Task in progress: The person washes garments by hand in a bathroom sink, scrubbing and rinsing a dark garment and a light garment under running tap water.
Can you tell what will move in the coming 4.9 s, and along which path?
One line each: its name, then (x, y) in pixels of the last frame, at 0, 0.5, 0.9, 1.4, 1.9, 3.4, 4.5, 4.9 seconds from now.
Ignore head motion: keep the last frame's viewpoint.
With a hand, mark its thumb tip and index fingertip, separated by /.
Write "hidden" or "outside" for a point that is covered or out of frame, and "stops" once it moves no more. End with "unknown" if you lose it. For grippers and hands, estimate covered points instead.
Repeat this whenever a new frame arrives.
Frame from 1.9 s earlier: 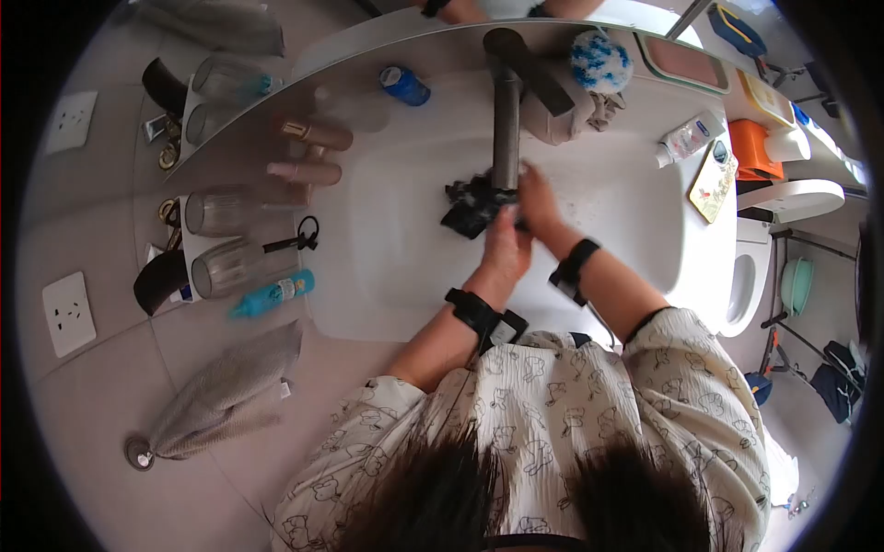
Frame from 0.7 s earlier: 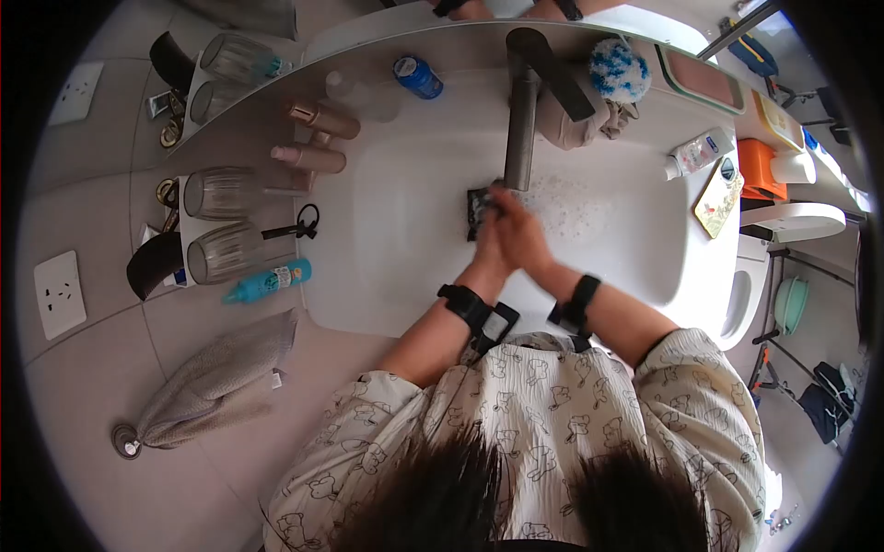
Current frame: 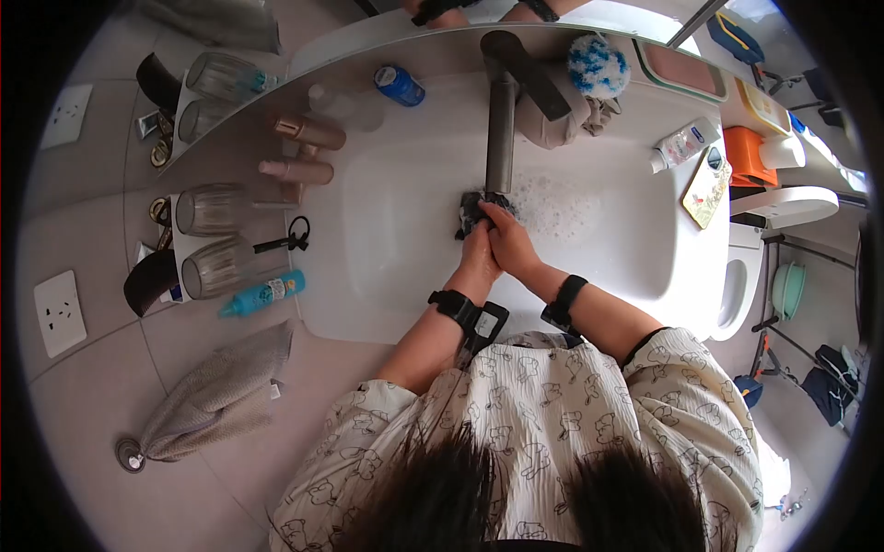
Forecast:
dark garment: (475, 211) (499, 228) (502, 227) (478, 222) (481, 202) stops
left hand: (486, 216)/(500, 211) (513, 233)/(520, 238) (510, 222)/(521, 233) (477, 216)/(480, 207) (494, 240)/(491, 219) stops
right hand: (496, 226)/(486, 201) (516, 240)/(513, 228) (514, 239)/(511, 231) (593, 273)/(587, 258) (639, 287)/(641, 289) (629, 284)/(630, 285) stops

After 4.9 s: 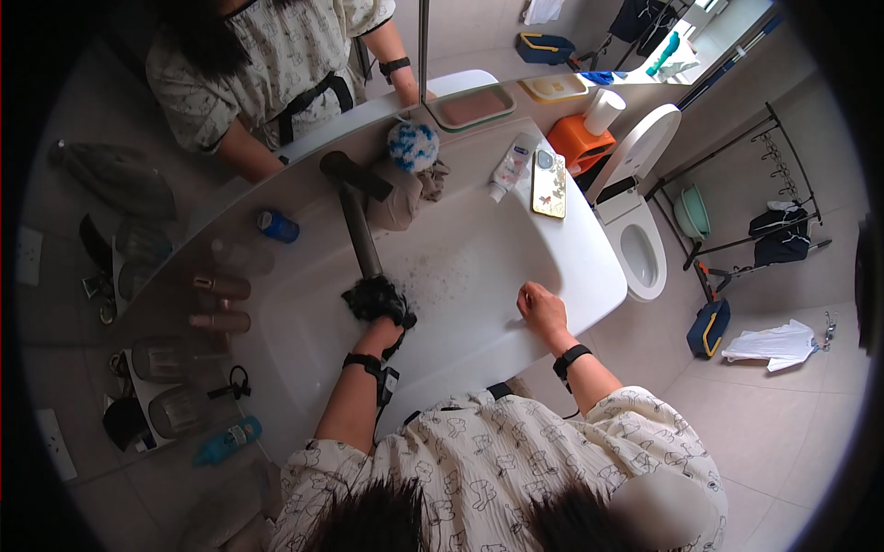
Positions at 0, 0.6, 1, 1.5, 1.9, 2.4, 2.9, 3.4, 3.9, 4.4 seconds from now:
dark garment: (377, 301) (377, 301) (376, 302) (377, 301) (378, 301) (378, 301) (380, 302) (422, 297) (376, 305) (409, 283)
left hand: (403, 326)/(393, 315) (404, 329)/(393, 317) (403, 326)/(394, 314) (403, 326)/(395, 314) (404, 327)/(394, 311) (403, 326)/(392, 316) (419, 323)/(400, 317) (412, 322)/(405, 306) (366, 292)/(398, 293) (367, 289)/(386, 288)
right hand: (523, 296)/(526, 296) (523, 297)/(526, 296) (522, 296)/(525, 296) (521, 297)/(525, 297) (524, 297)/(525, 297) (524, 297)/(525, 298) (523, 297)/(524, 298) (423, 293)/(427, 255) (377, 319)/(375, 297) (415, 263)/(426, 246)

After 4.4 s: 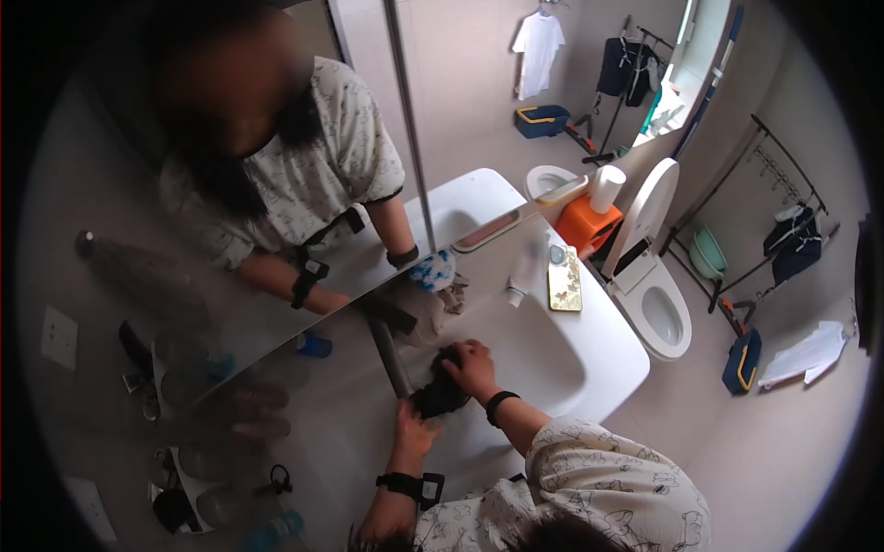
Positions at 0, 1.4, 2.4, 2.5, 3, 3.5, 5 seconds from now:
dark garment: (441, 391) (442, 417) (446, 409) (449, 389) (425, 418) (438, 383) (408, 427)
left hand: (401, 399)/(419, 395) (408, 408)/(431, 408) (418, 403)/(435, 398) (407, 404)/(424, 402) (406, 404)/(424, 401) (394, 414)/(402, 414) (386, 420)/(408, 415)
right hand: (445, 372)/(453, 355) (433, 403)/(438, 388) (440, 384)/(440, 371) (454, 375)/(456, 357) (406, 410)/(418, 402) (451, 382)/(453, 365) (394, 448)/(400, 441)

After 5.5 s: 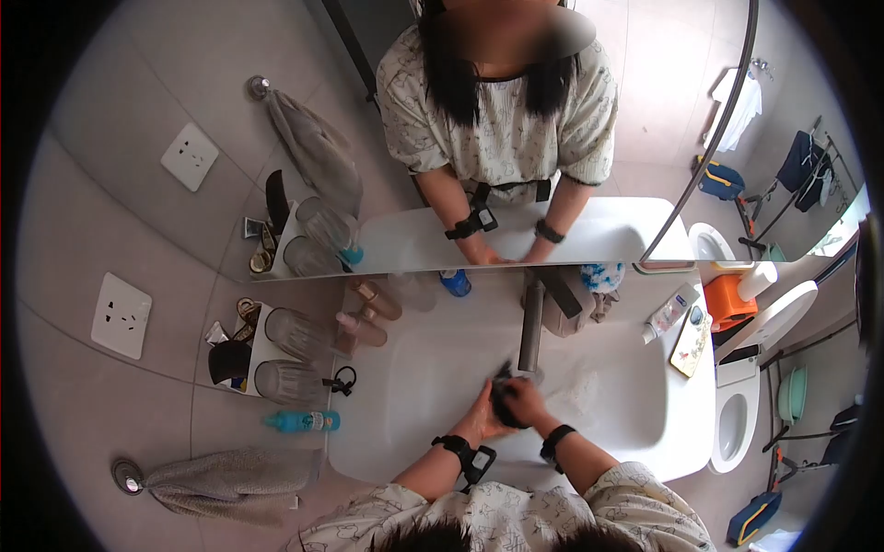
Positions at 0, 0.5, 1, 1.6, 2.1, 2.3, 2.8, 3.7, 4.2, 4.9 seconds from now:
dark garment: (506, 397) (529, 403) (524, 401) (523, 405) (507, 410) (524, 398) (518, 410) (507, 408) (508, 405) (499, 406)
left hand: (490, 379)/(509, 389) (509, 382)/(520, 392) (504, 377)/(516, 381) (509, 382)/(520, 389) (500, 378)/(516, 381) (502, 380)/(512, 389) (516, 387)/(531, 391) (536, 390)/(534, 374) (524, 386)/(530, 370) (504, 401)/(500, 384)
right hand: (509, 396)/(511, 380) (537, 365)/(544, 359) (531, 365)/(536, 359) (530, 371)/(536, 368) (504, 379)/(510, 379) (546, 366)/(554, 358) (515, 374)/(519, 376) (607, 454)/(615, 451) (586, 478)/(602, 454) (581, 482)/(603, 453)

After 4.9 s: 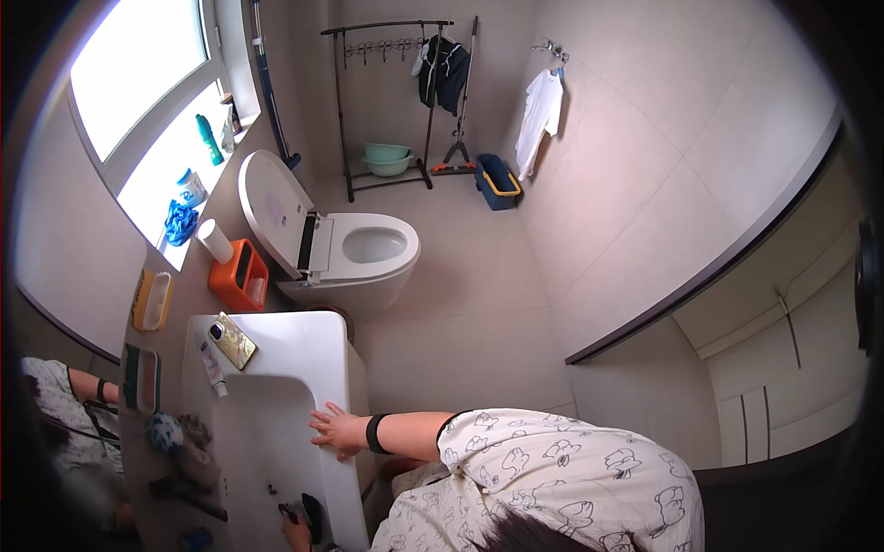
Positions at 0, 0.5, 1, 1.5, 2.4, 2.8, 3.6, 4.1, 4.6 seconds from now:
left hand: (296, 513)/(285, 513) (314, 521)/(302, 517) (317, 521)/(304, 518) stops

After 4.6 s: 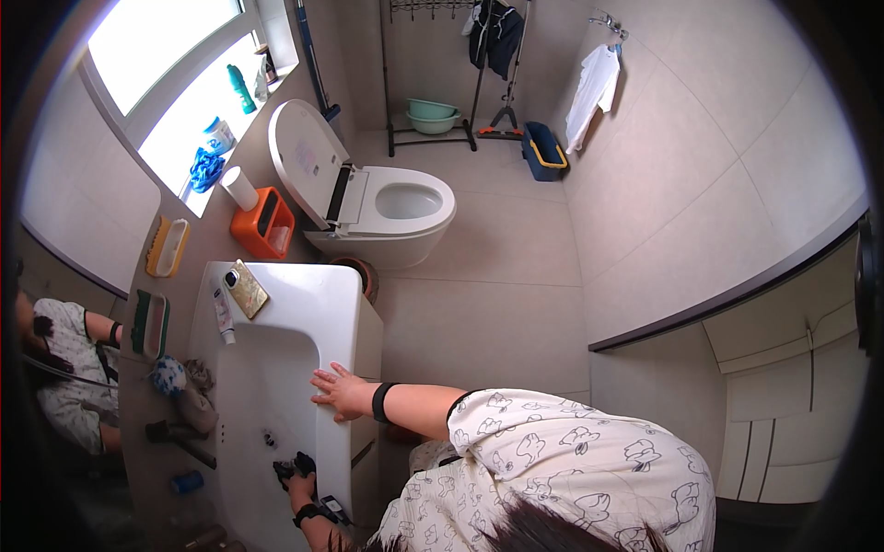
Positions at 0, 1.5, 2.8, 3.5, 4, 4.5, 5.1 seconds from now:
dark garment: (296, 468) (288, 468) (270, 484) stops
faucet lever handle: (170, 431) (170, 431) (153, 429) stops
left hand: (312, 474)/(299, 473) (284, 471)/(284, 471) (213, 435)/(225, 443) (208, 434)/(221, 444) (219, 442)/(231, 447) (237, 466)/(250, 458) (219, 462)/(219, 453)

